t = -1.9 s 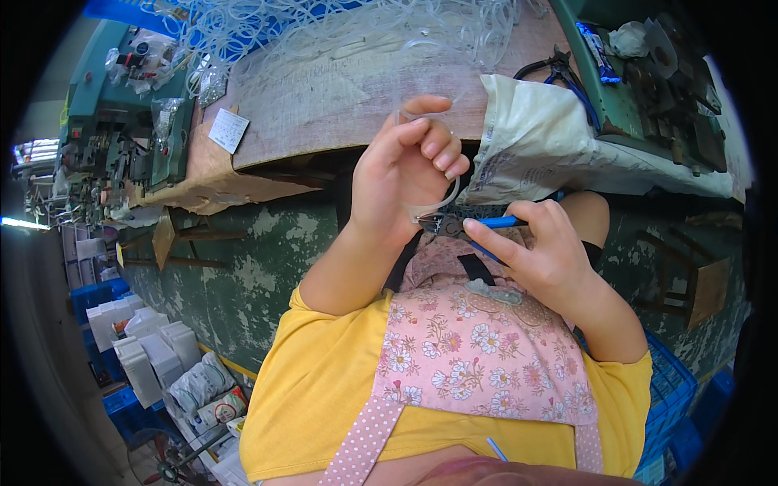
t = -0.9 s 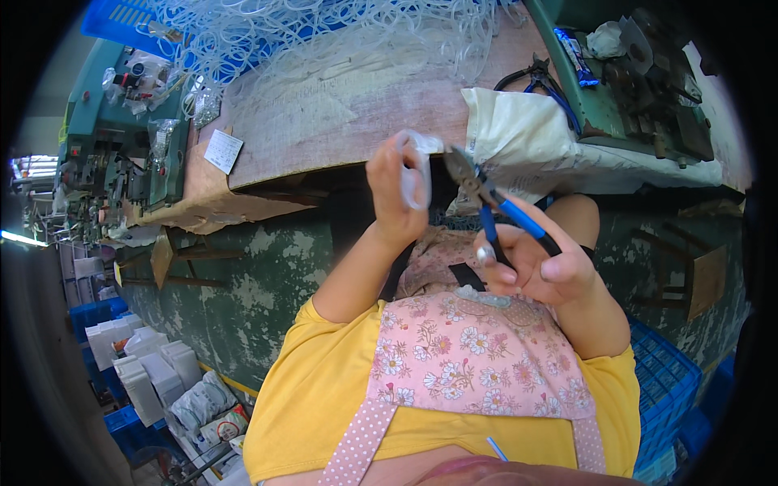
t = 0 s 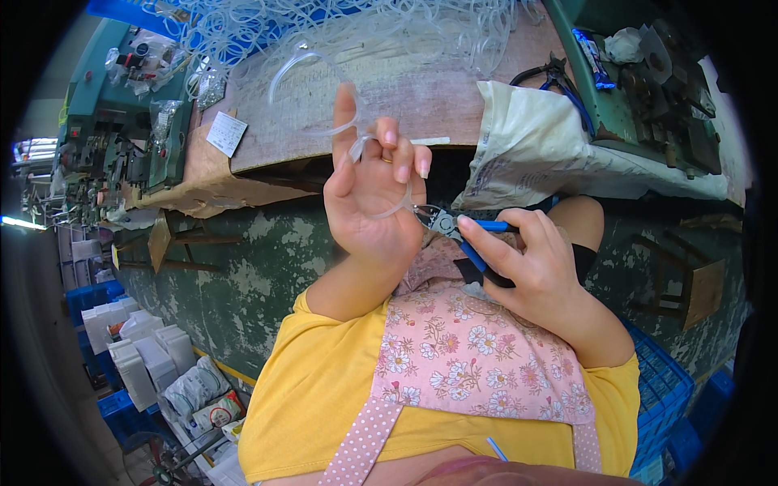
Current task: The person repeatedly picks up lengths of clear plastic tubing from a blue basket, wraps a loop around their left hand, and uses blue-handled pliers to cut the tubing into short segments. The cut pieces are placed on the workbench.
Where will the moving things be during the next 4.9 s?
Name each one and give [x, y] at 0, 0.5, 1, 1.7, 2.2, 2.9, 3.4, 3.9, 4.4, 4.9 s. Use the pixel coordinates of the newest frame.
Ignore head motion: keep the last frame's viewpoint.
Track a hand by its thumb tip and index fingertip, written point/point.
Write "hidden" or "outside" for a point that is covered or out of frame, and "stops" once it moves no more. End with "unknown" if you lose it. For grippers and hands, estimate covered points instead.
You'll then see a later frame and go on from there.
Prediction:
blue-handled cutting pliers: [462, 231] [462, 230] [470, 232] [475, 233] [515, 234] [532, 175] [461, 221] [462, 229] [502, 253] [467, 230]
clear plastic eyeglass frame: [355, 135] [353, 136] [412, 130] [414, 123] [427, 180] hidden hidden hidden hidden hidden
clear plastic eyeglass frame: hidden hidden hidden hidden hidden [416, 62] [365, 124] [363, 131] [459, 168] [369, 133]
left hand: [329, 161]/[339, 86] [319, 172]/[333, 85] [375, 136]/[424, 86] [385, 132]/[428, 86] [477, 87]/[478, 59] [406, 34]/[412, 37] [313, 123]/[352, 134] [303, 135]/[350, 144] [471, 200]/[404, 99] [358, 167]/[355, 79]
right hand: [492, 273]/[461, 226] [495, 272]/[463, 228] [510, 258]/[472, 230] [503, 272]/[479, 231] [520, 269]/[511, 203] [532, 233]/[517, 168] [486, 264]/[464, 214] [494, 268]/[465, 223] [520, 316]/[495, 227] [490, 271]/[467, 225]

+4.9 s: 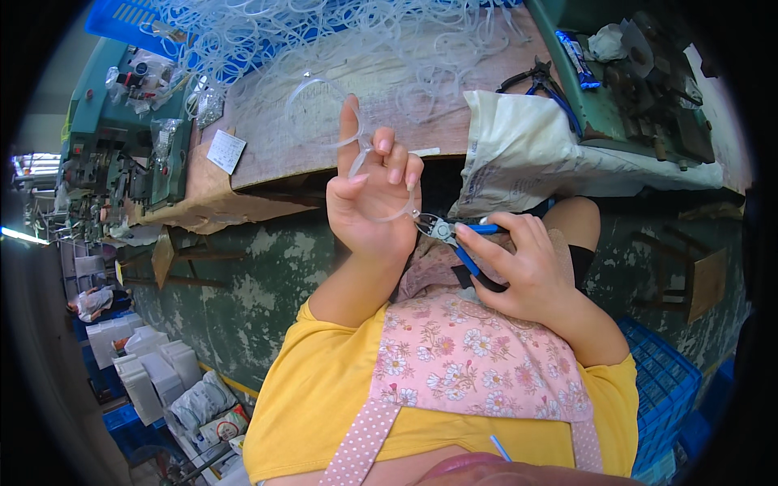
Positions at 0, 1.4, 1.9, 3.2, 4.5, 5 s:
blue-handled cutting pliers: [458, 237] [461, 241] [484, 251] [480, 210] [462, 235] [510, 213]
clear plastic eyeglass frame: [359, 148] [444, 157] hidden hidden hidden hidden
clear plastic eyeglass frame: hidden hidden [438, 79] [352, 122] [356, 150] [403, 137]
left hand: [349, 182]/[344, 98] [421, 177]/[458, 140] [451, 111]/[459, 91] [293, 106]/[352, 74] [277, 138]/[369, 75] [340, 90]/[447, 78]
right hand: [483, 276]/[456, 232] [492, 271]/[466, 241] [494, 286]/[484, 241] [489, 260]/[483, 200] [497, 258]/[462, 229] [521, 256]/[504, 195]

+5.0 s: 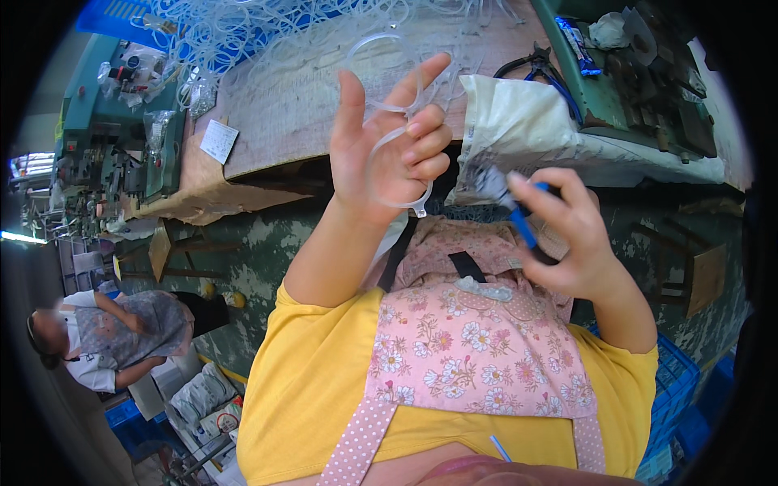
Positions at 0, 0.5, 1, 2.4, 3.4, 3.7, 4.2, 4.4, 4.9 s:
blue-handled cutting pliers: [508, 200] [487, 246] [455, 228] [516, 215] [450, 230] [517, 225] [450, 217] [454, 220] [448, 223]
clear plastic eyeglass frame: [396, 122] [426, 149] [350, 135] hidden hidden hidden hidden hidden hidden
clear plastic eyeglass frame: hidden hidden hidden [431, 38] [377, 138] [453, 160] [345, 130] [341, 138] [333, 146]
left hand: [330, 74]/[443, 61] [359, 152]/[354, 77] [326, 133]/[349, 76] [437, 45]/[429, 36] [310, 122]/[374, 105] [471, 216]/[405, 124] [328, 155]/[333, 87] [322, 164]/[323, 92] [314, 179]/[307, 98]
right hand: [520, 245]/[502, 181] [516, 301]/[477, 224] [485, 268]/[454, 221] [507, 269]/[514, 192] [480, 270]/[450, 224] [520, 292]/[498, 201] [478, 257]/[451, 212] [480, 263]/[452, 216] [483, 264]/[448, 221]

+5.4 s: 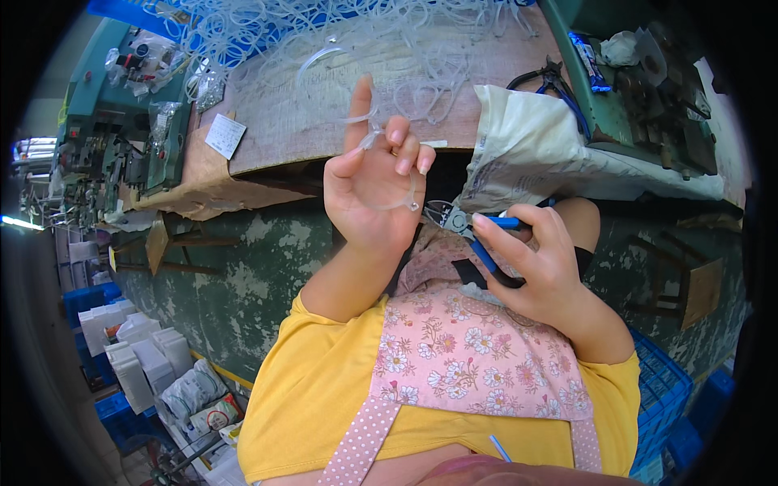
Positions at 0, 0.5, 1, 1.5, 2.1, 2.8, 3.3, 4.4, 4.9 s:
blue-handled cutting pliers: [472, 230] [462, 230] [471, 228] [477, 229] [465, 233] [486, 243] [486, 245] [469, 226] [464, 235]
clear plastic eyeglass frame: [367, 129] [372, 134] [399, 127] [414, 125] [375, 134] [442, 177] hidden hidden hidden
clear plastic eyeglass frame: hidden hidden hidden hidden hidden [431, 96] [444, 90] [365, 138] [363, 148]
left hand: [346, 153]/[363, 79] [349, 160]/[362, 82] [370, 146]/[401, 80] [385, 138]/[421, 82] [356, 163]/[370, 80] [432, 188]/[441, 139] [460, 93]/[448, 80] [295, 120]/[376, 72] [284, 129]/[373, 66]
right hand: [495, 265]/[469, 224] [491, 269]/[463, 228] [509, 250]/[474, 225] [500, 263]/[482, 225] [495, 268]/[469, 230] [498, 274]/[484, 233] [494, 284]/[490, 234] [487, 267]/[471, 219] [492, 271]/[465, 231]

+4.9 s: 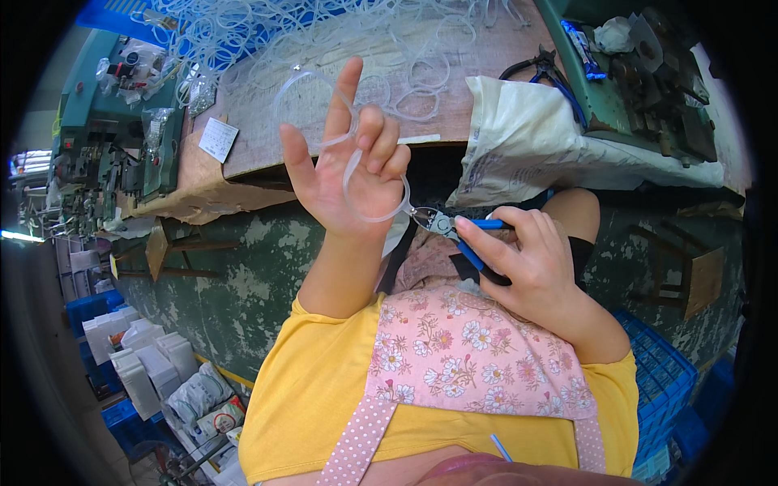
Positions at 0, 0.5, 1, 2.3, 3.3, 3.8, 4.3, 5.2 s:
blue-handled cutting pliers: [459, 231] [501, 206] [467, 233] [489, 206] [479, 240] [512, 223] [503, 181] [450, 228]
clear plastic eyeglass frame: [350, 146] [385, 130] [385, 134] [350, 141] [437, 206] hidden hidden hidden
clear plastic eyeglass frame: hidden hidden hidden hidden [417, 67] [432, 51] [404, 95] [371, 123]
left hand: [270, 130]/[359, 62] [325, 83]/[430, 59] [326, 87]/[432, 64] [324, 146]/[363, 85] [425, 171]/[420, 139] [444, 68]/[441, 36] [384, 106]/[400, 66] [341, 161]/[350, 140]
right hand: [490, 266]/[460, 227] [507, 246]/[489, 198] [499, 266]/[468, 228] [492, 270]/[487, 186] [496, 285]/[482, 231] [504, 278]/[509, 203] [497, 251]/[500, 167] [478, 272]/[451, 223]

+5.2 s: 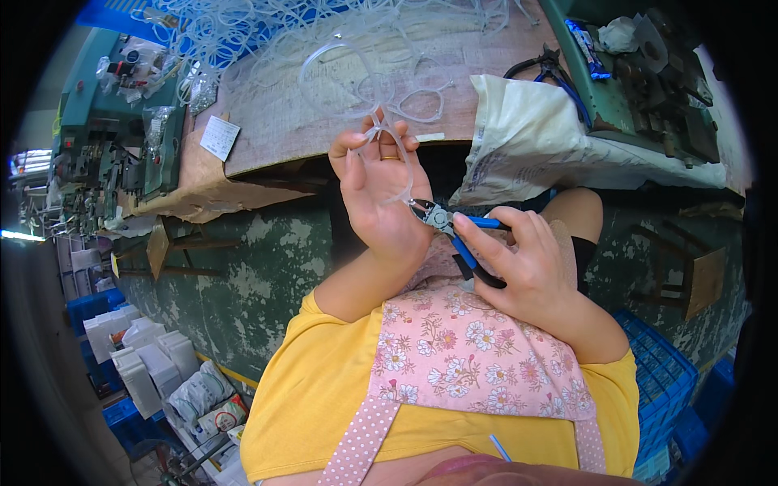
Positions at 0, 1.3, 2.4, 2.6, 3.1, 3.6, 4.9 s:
blue-handled cutting pliers: [455, 227] [482, 253] [456, 229] [460, 224] [475, 234] [458, 249] [463, 230]
clear plastic eyeglass frame: [377, 122] [421, 188] [360, 137] [391, 131] [417, 124] [453, 204] hidden
clear plastic eyeglass frame: [397, 100] [397, 100] [397, 100] [397, 100] [398, 101] [399, 102] [357, 138]
left hand: [346, 160]/[355, 138] [461, 194]/[383, 109] [300, 137]/[381, 78] [332, 114]/[426, 82] [369, 97]/[462, 90] [407, 128]/[415, 106] [264, 131]/[365, 57]
right hand: [483, 272]/[456, 223] [520, 315]/[474, 225] [491, 263]/[454, 227] [500, 248]/[464, 223] [495, 256]/[475, 220] [489, 284]/[464, 241] [495, 267]/[463, 227]

